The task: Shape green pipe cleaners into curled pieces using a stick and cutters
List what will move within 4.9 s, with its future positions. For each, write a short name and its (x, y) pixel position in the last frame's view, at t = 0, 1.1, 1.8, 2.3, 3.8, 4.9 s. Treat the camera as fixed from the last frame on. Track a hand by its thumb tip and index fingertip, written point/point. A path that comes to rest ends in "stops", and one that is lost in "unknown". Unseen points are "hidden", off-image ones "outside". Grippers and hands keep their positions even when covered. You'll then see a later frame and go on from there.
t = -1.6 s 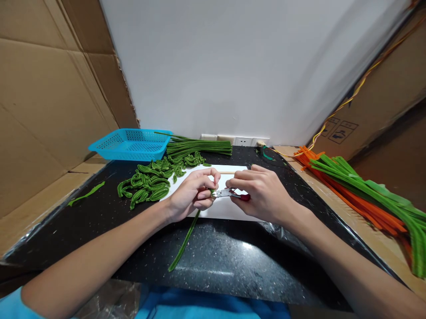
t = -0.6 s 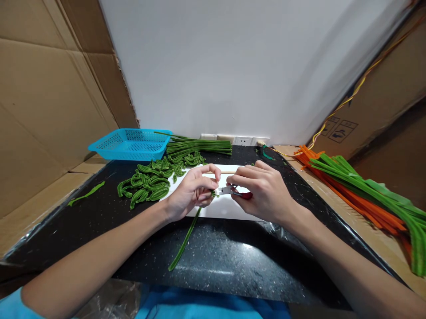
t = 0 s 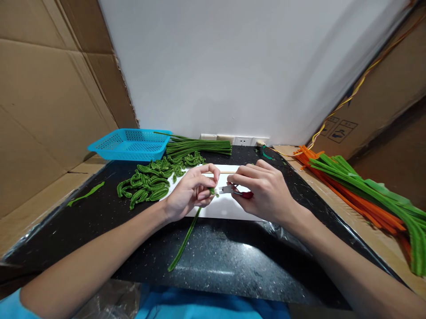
small folded green pipe cleaner piece: (212, 191) (212, 193) (211, 192) (211, 192) (211, 191) (207, 170)
left hand: (218, 185)/(216, 181) (220, 188)/(217, 184) (218, 188)/(215, 183) (217, 188)/(216, 184) (217, 187)/(215, 183) (213, 171)/(213, 168)

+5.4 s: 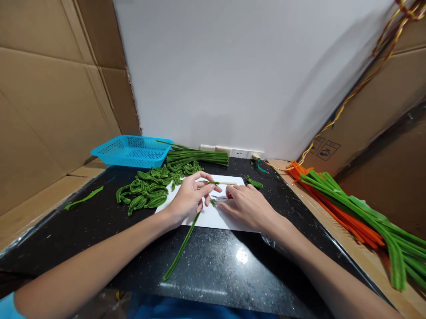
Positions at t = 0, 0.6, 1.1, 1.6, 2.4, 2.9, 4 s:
red-handled cutters: (224, 200) (231, 217) stops
small folded green pipe cleaner piece: (212, 183) (224, 187) (224, 191) (221, 187) stops
left hand: (220, 185)/(213, 182) (225, 191)/(222, 188) (225, 192)/(221, 190) (221, 187)/(220, 186) (224, 188)/(222, 189) (221, 182)/(221, 191) (222, 184)/(220, 199)
right hand: (221, 201)/(231, 202) (217, 202)/(225, 202) (222, 201)/(225, 203) (226, 193)/(224, 188) (229, 194)/(226, 201) (230, 192)/(222, 190) (224, 188)/(226, 198)

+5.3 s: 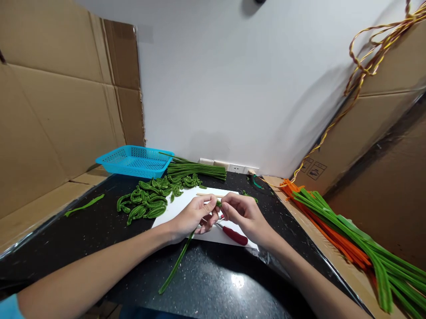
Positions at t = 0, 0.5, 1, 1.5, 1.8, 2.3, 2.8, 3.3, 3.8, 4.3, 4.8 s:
small folded green pipe cleaner piece: (218, 204) (220, 205) (221, 205) (220, 203) (220, 201) (219, 201) (219, 203) (220, 204) (221, 205) (219, 208) (216, 212)
left hand: (219, 197)/(222, 210) (221, 200)/(218, 214) (221, 201)/(219, 216) (223, 202)/(221, 212) (222, 202)/(220, 212) (224, 204)/(220, 209) (224, 206)/(225, 210) (225, 206)/(226, 210) (223, 207)/(222, 216) (217, 214)/(220, 221) (212, 215)/(210, 220)
right hand: (222, 204)/(222, 214) (223, 202)/(225, 209) (224, 198)/(225, 205) (221, 201)/(220, 202) (221, 205)/(221, 204) (221, 201)/(222, 205) (221, 201)/(221, 203) (222, 200)/(223, 205) (223, 201)/(226, 206) (219, 206)/(222, 209) (214, 210)/(219, 215)

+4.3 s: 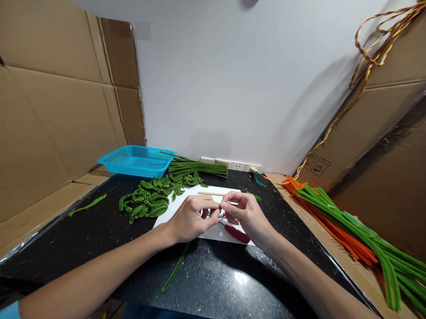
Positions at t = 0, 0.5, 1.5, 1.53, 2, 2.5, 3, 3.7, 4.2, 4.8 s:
red-handled cutters: (230, 228) (230, 228) (230, 228) (230, 228) (230, 228) (229, 221) (244, 198) (242, 199) stops
small folded green pipe cleaner piece: (220, 206) (217, 210) (220, 199) (220, 199) (217, 198) (213, 196) (214, 199) (211, 195) stops
left hand: (218, 212)/(222, 220) (213, 213)/(211, 219) (223, 200)/(222, 200) (223, 200)/(222, 199) (223, 200)/(222, 197) (225, 200)/(222, 200) (221, 202)/(223, 199) (218, 197)/(218, 194) stops
right hand: (220, 205)/(224, 207) (215, 208)/(220, 213) (227, 199)/(224, 199) (226, 207)/(223, 200) (227, 238)/(221, 211) (234, 226)/(225, 221) (241, 199)/(235, 198) (239, 197)/(236, 196) stops

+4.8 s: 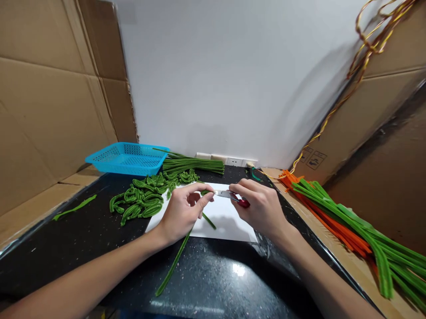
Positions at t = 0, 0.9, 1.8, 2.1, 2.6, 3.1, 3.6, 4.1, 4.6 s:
right hand: (233, 195)/(230, 195) (239, 190)/(235, 190) (235, 192)/(232, 194) (236, 193)/(232, 195) (241, 190)/(237, 189) (234, 194)/(233, 197) (236, 194)/(234, 195) (229, 200)/(228, 200) (230, 199)/(230, 200)

